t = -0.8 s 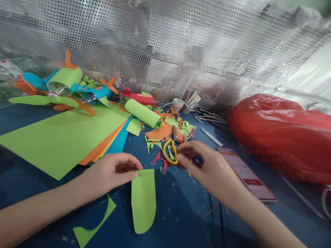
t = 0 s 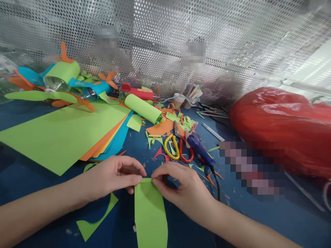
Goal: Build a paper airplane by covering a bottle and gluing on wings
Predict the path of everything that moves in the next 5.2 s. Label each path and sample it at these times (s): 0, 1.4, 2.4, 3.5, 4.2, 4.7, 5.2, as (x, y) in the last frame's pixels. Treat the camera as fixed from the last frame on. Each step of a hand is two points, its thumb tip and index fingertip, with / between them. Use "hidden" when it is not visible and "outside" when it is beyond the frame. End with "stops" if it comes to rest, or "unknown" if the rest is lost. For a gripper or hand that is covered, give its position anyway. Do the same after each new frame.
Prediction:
green paper wing: (151, 214) (145, 211) (146, 213) (144, 207) (144, 205) (147, 209) (141, 197)
left hand: (143, 178)/(144, 178) (143, 183)/(145, 186) (143, 183)/(141, 184) (140, 179)/(146, 180) (140, 176)/(145, 178) (145, 177)/(145, 176) (139, 171)/(143, 173)
right hand: (156, 179)/(153, 183) (155, 184)/(151, 190) (155, 183)/(152, 187) (153, 182)/(152, 178) (157, 177)/(154, 178) (157, 180)/(152, 183) (156, 175)/(152, 170)

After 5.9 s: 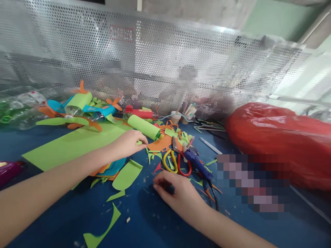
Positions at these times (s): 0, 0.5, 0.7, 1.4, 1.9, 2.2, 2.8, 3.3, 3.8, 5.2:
blue hot glue gun: (193, 159) (193, 159) (193, 159) (193, 159) (193, 159) (193, 159) (193, 159) (193, 159) (193, 158) (170, 181)
green paper wing: (136, 139) (136, 139) (136, 139) (136, 139) (140, 139) (147, 148) (158, 212) (157, 211) (158, 205) (154, 195)
small green paper strip: hidden hidden (162, 173) (154, 178) (154, 179) (154, 176) (151, 185) (151, 186) (152, 182) (158, 219)
left hand: (145, 144)/(147, 146) (155, 152)/(156, 153) (157, 175)/(158, 177) (135, 143)/(135, 147) (140, 142)/(141, 137) (140, 136)/(144, 138) (144, 188)/(156, 181) (145, 192)/(149, 191) (146, 188)/(152, 187) (149, 211)/(156, 212)
right hand: (159, 186)/(155, 187) (164, 179)/(158, 173) (164, 176)/(159, 172) (160, 181)/(155, 180) (159, 181)/(155, 181) (162, 178)/(156, 176) (159, 184)/(155, 184) (164, 176)/(164, 173) (187, 162)/(198, 165) (161, 191)/(153, 181)

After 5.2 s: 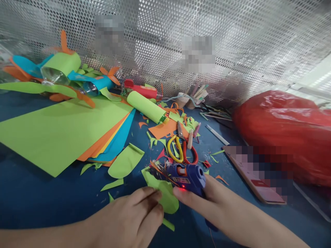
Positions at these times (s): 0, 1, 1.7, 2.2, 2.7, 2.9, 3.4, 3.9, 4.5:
blue hot glue gun: (184, 176) (182, 183) (191, 172) (207, 141) (199, 144) stops
green paper wing: (163, 193) (162, 194) (161, 187) (167, 187) (167, 187) (167, 187) (165, 185) (166, 200) (166, 200)
small green paper strip: (168, 225) (168, 225) (168, 225) (169, 220) (153, 191) (163, 187) (167, 161) (157, 173) (155, 175)
left hand: (156, 214)/(161, 208) (160, 211)/(165, 206) (159, 212)/(162, 211) (157, 211)/(165, 213) (149, 190)/(159, 195) (151, 187)/(160, 192) (165, 240)/(179, 207) (164, 242)/(171, 225) (160, 226)/(171, 224)
right hand: (173, 190)/(161, 174) (171, 194)/(163, 191) (183, 184)/(181, 186) (194, 147)/(196, 148) (194, 149)/(198, 146) (169, 195)/(168, 184) (173, 161)/(171, 162) (165, 171)/(163, 174) (162, 172)/(159, 176)

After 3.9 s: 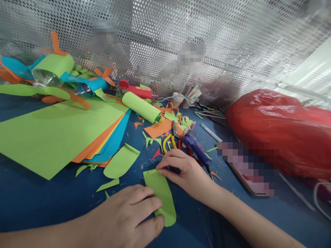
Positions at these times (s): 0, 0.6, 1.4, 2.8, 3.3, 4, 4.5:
green paper wing: (161, 196) (161, 196) (160, 198) (158, 202) (157, 202) (157, 202) (151, 197)
left hand: (159, 236)/(166, 220) (156, 222)/(166, 219) (148, 171)/(151, 172) (149, 171)/(151, 182) (144, 180)/(151, 186) (147, 175)/(151, 178) (149, 171)/(154, 170)
right hand: (160, 169)/(158, 172) (158, 170)/(154, 174) (159, 169)/(155, 169) (159, 173)/(158, 180) (162, 178)/(159, 183) (159, 175)/(157, 178) (158, 176)/(156, 172)

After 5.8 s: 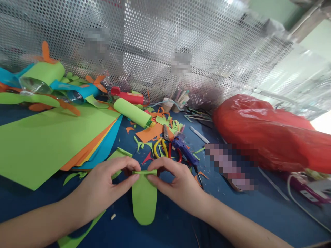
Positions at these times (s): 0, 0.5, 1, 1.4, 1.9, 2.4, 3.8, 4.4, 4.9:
blue hot glue gun: (182, 147) (182, 147) (180, 145) (182, 144) (183, 165) (175, 164) (170, 169) (187, 137) (179, 147)
green paper wing: (145, 197) (145, 202) (143, 187) (148, 169) (139, 153) (143, 159) (142, 160) (148, 171) (138, 204)
small green paper strip: (145, 172) (144, 173) (142, 165) (136, 151) (130, 147) (132, 150) (134, 152) (135, 153) (141, 173)
left hand: (136, 174)/(138, 172) (138, 173)/(140, 173) (136, 167)/(137, 167) (133, 159)/(136, 155) (133, 155)/(133, 147) (136, 159)/(138, 147) (135, 159)/(138, 150) (135, 161)/(135, 157) (137, 174)/(142, 173)
right hand: (150, 174)/(148, 172) (148, 173)/(146, 171) (174, 148)/(177, 139) (183, 150)/(184, 149) (166, 174)/(159, 165) (160, 173)/(153, 167) (158, 179)/(155, 174) (179, 140)/(184, 141) (164, 157)/(164, 156)

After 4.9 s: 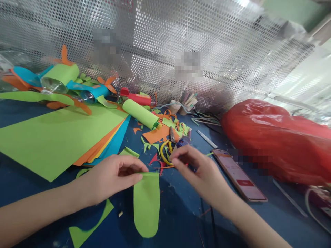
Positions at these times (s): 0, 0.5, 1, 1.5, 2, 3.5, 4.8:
green paper wing: (146, 205) (149, 216) (153, 215) (144, 211) (145, 214) (148, 203) (140, 195)
small green paper strip: (149, 174) (147, 183) (150, 180) (148, 183) (150, 186) (148, 176) (146, 171)
left hand: (145, 175)/(149, 174) (146, 185)/(148, 182) (150, 180)/(148, 178) (144, 182)/(149, 184) (143, 184)/(148, 186) (141, 176)/(146, 176) (143, 170)/(146, 173)
right hand: (173, 159)/(172, 159) (156, 183)/(152, 186) (158, 184)/(151, 188) (153, 184)/(151, 184) (152, 188)/(151, 189) (158, 180)/(155, 182) (155, 176)/(154, 172)

